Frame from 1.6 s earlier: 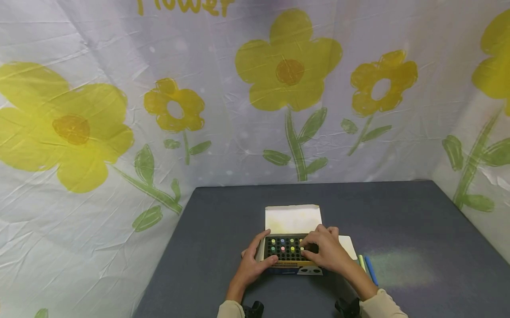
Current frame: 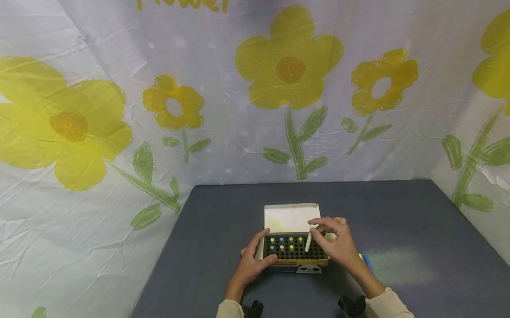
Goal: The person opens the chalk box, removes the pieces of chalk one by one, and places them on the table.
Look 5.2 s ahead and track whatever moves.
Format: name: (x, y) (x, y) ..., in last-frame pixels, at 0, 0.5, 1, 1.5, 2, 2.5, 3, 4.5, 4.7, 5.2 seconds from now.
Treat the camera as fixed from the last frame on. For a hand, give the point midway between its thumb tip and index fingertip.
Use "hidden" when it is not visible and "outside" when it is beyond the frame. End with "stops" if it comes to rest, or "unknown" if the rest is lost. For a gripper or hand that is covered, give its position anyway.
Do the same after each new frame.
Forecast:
pale whitish-green chalk stick: (308, 240) (328, 241) (354, 244) (374, 256) (378, 268) (379, 270) (378, 271) hidden hidden (377, 270)
right hand: (306, 226) (324, 227) (348, 230) (362, 241) (365, 254) (364, 256) (364, 253) (323, 236) (316, 237) (299, 238)

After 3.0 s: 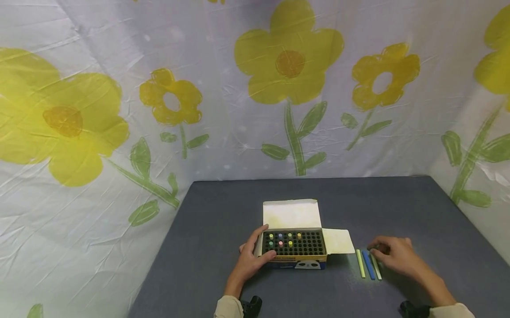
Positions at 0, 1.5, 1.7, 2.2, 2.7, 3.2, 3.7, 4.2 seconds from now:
right hand: (362, 249) (322, 233) (315, 233) (298, 235) (294, 235) stops

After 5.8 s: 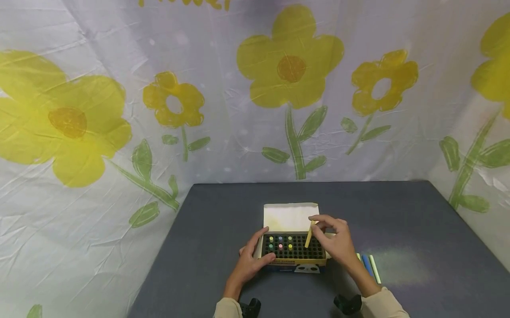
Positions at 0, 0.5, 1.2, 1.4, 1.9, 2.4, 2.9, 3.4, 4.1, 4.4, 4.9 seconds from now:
orange-yellow chalk stick: (309, 235) (328, 238) (357, 245) (364, 248) (378, 258) (384, 266) stops
right hand: (306, 223) (322, 226) (349, 231) (355, 234) (366, 243) (371, 252) (369, 253) (368, 254) (369, 249) (364, 238) (344, 230)

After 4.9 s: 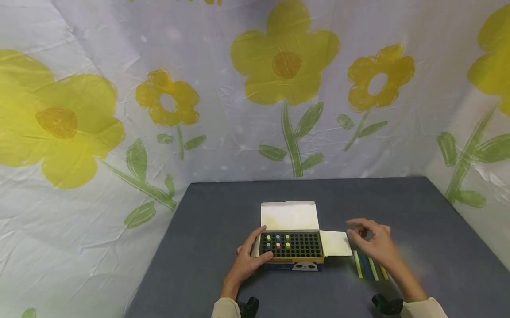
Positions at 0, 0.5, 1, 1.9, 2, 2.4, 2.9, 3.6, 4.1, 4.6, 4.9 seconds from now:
bright yellow chalk stick: (288, 245) (288, 245) (288, 245) (288, 244) (287, 244) (287, 244) (286, 243) (290, 238) (297, 237) (309, 239) (321, 237)
right hand: (341, 228) (313, 232) (292, 241) (282, 245) (282, 244) (281, 244) (281, 243) (286, 230) (294, 226) (306, 225) (317, 224)

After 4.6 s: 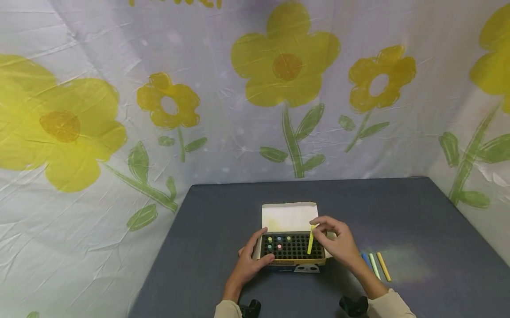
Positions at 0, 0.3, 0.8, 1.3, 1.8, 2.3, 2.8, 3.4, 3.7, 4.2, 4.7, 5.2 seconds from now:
bright yellow chalk stick: (311, 240) (323, 239) (346, 239) (365, 241) (383, 250) (391, 259) (394, 264) stops
right hand: (307, 227) (319, 226) (341, 226) (358, 228) (375, 236) (381, 244) (380, 250) (376, 251) (375, 252) (377, 249) (365, 236) (347, 235)

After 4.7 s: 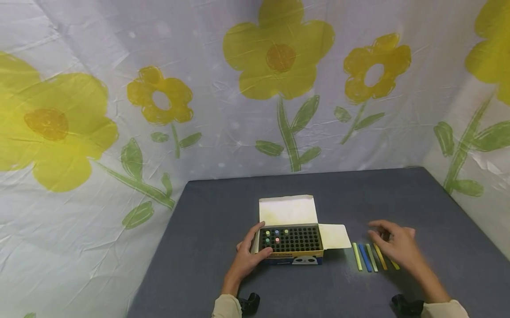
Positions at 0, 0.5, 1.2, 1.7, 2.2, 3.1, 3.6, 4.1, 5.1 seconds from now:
right hand: (362, 228) (343, 227) (314, 227) (296, 229) (286, 230) (282, 232) (282, 233) (281, 231) (285, 222)

